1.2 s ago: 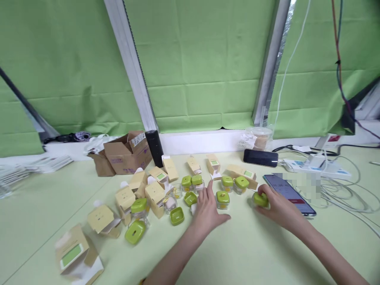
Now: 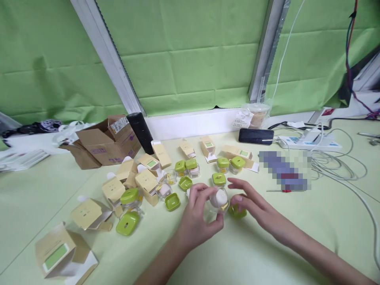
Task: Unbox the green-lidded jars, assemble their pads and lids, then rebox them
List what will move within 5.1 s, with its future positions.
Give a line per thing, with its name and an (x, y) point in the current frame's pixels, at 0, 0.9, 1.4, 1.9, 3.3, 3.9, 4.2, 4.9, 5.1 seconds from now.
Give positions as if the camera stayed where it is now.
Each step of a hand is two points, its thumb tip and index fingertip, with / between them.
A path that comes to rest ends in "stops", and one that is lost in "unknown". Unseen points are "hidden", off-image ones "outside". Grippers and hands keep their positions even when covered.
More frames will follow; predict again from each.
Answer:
green jar lid: (237, 210) (237, 210) (237, 210) (241, 198) (233, 199) (233, 206) (222, 203) (238, 223) (242, 222)
clear jar base: (216, 203) (213, 194) (215, 208) hidden hidden hidden hidden (215, 208) (215, 208)
white cylindrical pad: (220, 197) (236, 210) (257, 188) (265, 187) (249, 208) (252, 211) (258, 209) (255, 219) (259, 218)
yellow loop clip: (224, 207) (225, 207) (248, 180) (251, 176) hidden hidden (222, 203) (224, 206) (225, 207)
left hand: (216, 213)/(220, 192) (210, 206)/(219, 194) (219, 221)/(216, 193) (243, 211)/(239, 187) (236, 211)/(231, 198) (230, 208)/(225, 207) (223, 209)/(221, 206) (229, 213)/(234, 220) (229, 212)/(232, 227)
right hand: (235, 197)/(226, 183) (233, 207)/(223, 197) (248, 181)/(246, 173) (253, 176)/(251, 175) (236, 203)/(231, 206) (236, 209)/(236, 212) (238, 215)/(237, 200) (233, 232)/(229, 206) (234, 233)/(233, 206)

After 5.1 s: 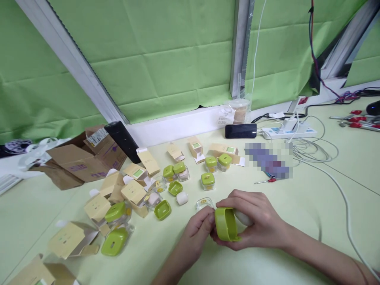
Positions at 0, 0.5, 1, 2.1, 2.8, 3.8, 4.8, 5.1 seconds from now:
green jar lid: (226, 224) (224, 219) (200, 198) (207, 202) (209, 220) (214, 229) (207, 214) (209, 220)
white cylindrical pad: (243, 217) (241, 212) (227, 193) (216, 209) (219, 222) (224, 226) (207, 219) (213, 230)
yellow loop clip: (210, 210) (211, 213) (200, 200) hidden hidden hidden hidden hidden
left hand: (215, 215)/(220, 229) (203, 208)/(216, 205) (193, 195)/(200, 185) (204, 206)/(209, 194) (216, 223)/(222, 213) (240, 251)/(235, 241) (220, 218)/(214, 206) (227, 236)/(209, 214)
right hand: (221, 236)/(217, 208) (217, 235)/(214, 201) (224, 203)/(222, 187) (221, 218)/(220, 202) (218, 232)/(210, 214) (218, 233)/(206, 221) (225, 228)/(211, 209) (227, 230)/(217, 222)

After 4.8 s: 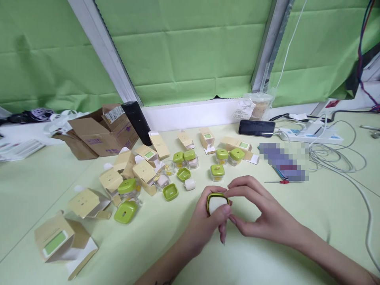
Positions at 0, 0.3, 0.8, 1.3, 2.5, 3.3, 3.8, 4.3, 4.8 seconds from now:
assembled green-lidded jar: (217, 173) (217, 173) (217, 173) (217, 173) (217, 173) (217, 173) (217, 173) (217, 171) (209, 171)
green jar lid: (217, 200) (218, 206) (218, 209) (214, 205) (226, 203) (225, 208) (232, 198) (232, 169) (219, 169)
clear jar base: (212, 198) (212, 198) (212, 198) hidden (223, 212) (222, 215) (231, 205) (231, 176) (219, 176)
white cylindrical pad: (217, 205) (222, 215) (223, 220) (219, 215) hidden hidden hidden hidden hidden
yellow loop clip: hidden hidden hidden (207, 222) (227, 196) (226, 204) hidden hidden hidden
left hand: (231, 205)/(224, 195) (235, 224)/(219, 200) (239, 230)/(218, 205) (241, 229)/(216, 198) (228, 228)/(222, 204) (229, 229)/(222, 204) (222, 215)/(216, 186) (221, 177)/(219, 166) (219, 179)/(213, 167)
right hand: (234, 215)/(224, 196) (236, 218)/(228, 208) (236, 221)/(234, 216) (235, 227)/(229, 207) (226, 214)/(223, 195) (224, 220)/(223, 207) (237, 209)/(224, 193) (235, 175)/(230, 168) (233, 165)/(232, 153)

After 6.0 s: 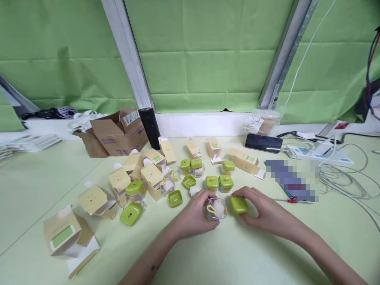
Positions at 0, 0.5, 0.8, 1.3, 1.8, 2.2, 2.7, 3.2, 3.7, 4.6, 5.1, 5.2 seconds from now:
green jar lid: (239, 205) (237, 207) (237, 207) (237, 207) (237, 207) (237, 207) (236, 194) (228, 211) (227, 210) (228, 211) (218, 202) (216, 201)
clear jar base: (216, 210) (221, 208) (235, 200) (247, 206) (223, 203) (222, 212) (222, 212) (222, 212) (222, 212) (222, 212) hidden hidden
pale pink cylindrical pad: (218, 209) (223, 202) (235, 202) (248, 204) (257, 185) (255, 182) (264, 177) (240, 213) (234, 215) (235, 222) (248, 201) (241, 208)
yellow loop clip: (211, 210) (232, 208) hidden hidden hidden hidden hidden hidden hidden hidden hidden hidden
left hand: (216, 223)/(218, 202) (224, 218)/(228, 192) (232, 214)/(237, 180) (232, 212)/(254, 192) (221, 214)/(219, 190) (231, 230)/(226, 195) (237, 198)/(235, 181) (221, 198)/(238, 200) (229, 203)/(236, 203) (228, 208)/(236, 205) (214, 196)/(221, 192) (212, 195)/(221, 190)
right hand: (245, 215)/(234, 197) (227, 212)/(225, 198) (241, 190)/(232, 194) (246, 190)/(241, 193) (257, 180)/(255, 183) (258, 175)/(254, 174) (269, 173)/(261, 168) (240, 221)/(242, 202) (232, 226)/(232, 212) (238, 228)/(236, 215) (250, 208)/(250, 200) (245, 212)/(244, 206)

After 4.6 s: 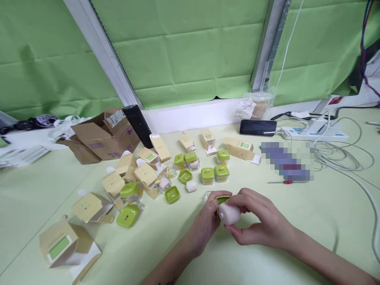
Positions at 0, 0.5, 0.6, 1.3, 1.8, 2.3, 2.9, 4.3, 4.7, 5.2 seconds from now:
green jar lid: (222, 203) (212, 194) (210, 194) (222, 196) (226, 195) (225, 196) (226, 195) (230, 199) (210, 186) (220, 190)
pale pink cylindrical pad: (229, 213) (242, 189) (237, 196) hidden hidden hidden hidden hidden (227, 200) (233, 190)
yellow loop clip: hidden hidden hidden (232, 197) hidden hidden hidden hidden (210, 186) hidden
left hand: (222, 199)/(230, 195) (207, 190)/(215, 184) (205, 189)/(214, 182) (221, 194)/(226, 196) (218, 191)/(228, 194) (221, 192)/(228, 195) (223, 195)/(226, 197) (214, 192)/(216, 184) (202, 181)/(213, 174) (214, 187)/(222, 183)
right hand: (233, 218)/(230, 207) (245, 196)/(244, 189) (241, 200)/(240, 195) (232, 199)/(226, 195) (233, 199)/(227, 199) (232, 197)/(226, 201) (234, 197)/(228, 201) (228, 213)/(228, 183) (233, 208)/(224, 180) (234, 198)/(234, 179)

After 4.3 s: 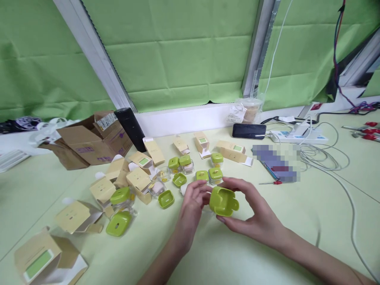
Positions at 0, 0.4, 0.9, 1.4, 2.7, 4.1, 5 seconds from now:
green jar lid: (223, 201) (204, 189) (214, 193) (213, 197) (212, 201) (215, 196) (214, 202)
pale pink cylindrical pad: hidden (221, 203) (227, 193) (222, 200) (214, 211) (213, 206) (213, 213)
yellow loop clip: hidden (204, 190) hidden hidden hidden (215, 188) hidden
left hand: (208, 195)/(210, 187) (196, 184)/(207, 177) (209, 190)/(216, 186) (213, 195)/(219, 191) (224, 215)/(215, 193) (223, 211)/(218, 201) (223, 209)/(218, 197)
right hand: (222, 215)/(221, 185) (227, 210)/(218, 183) (227, 201)/(227, 181) (225, 207)/(216, 194) (224, 219)/(217, 199) (226, 212)/(218, 190) (230, 214)/(231, 209)

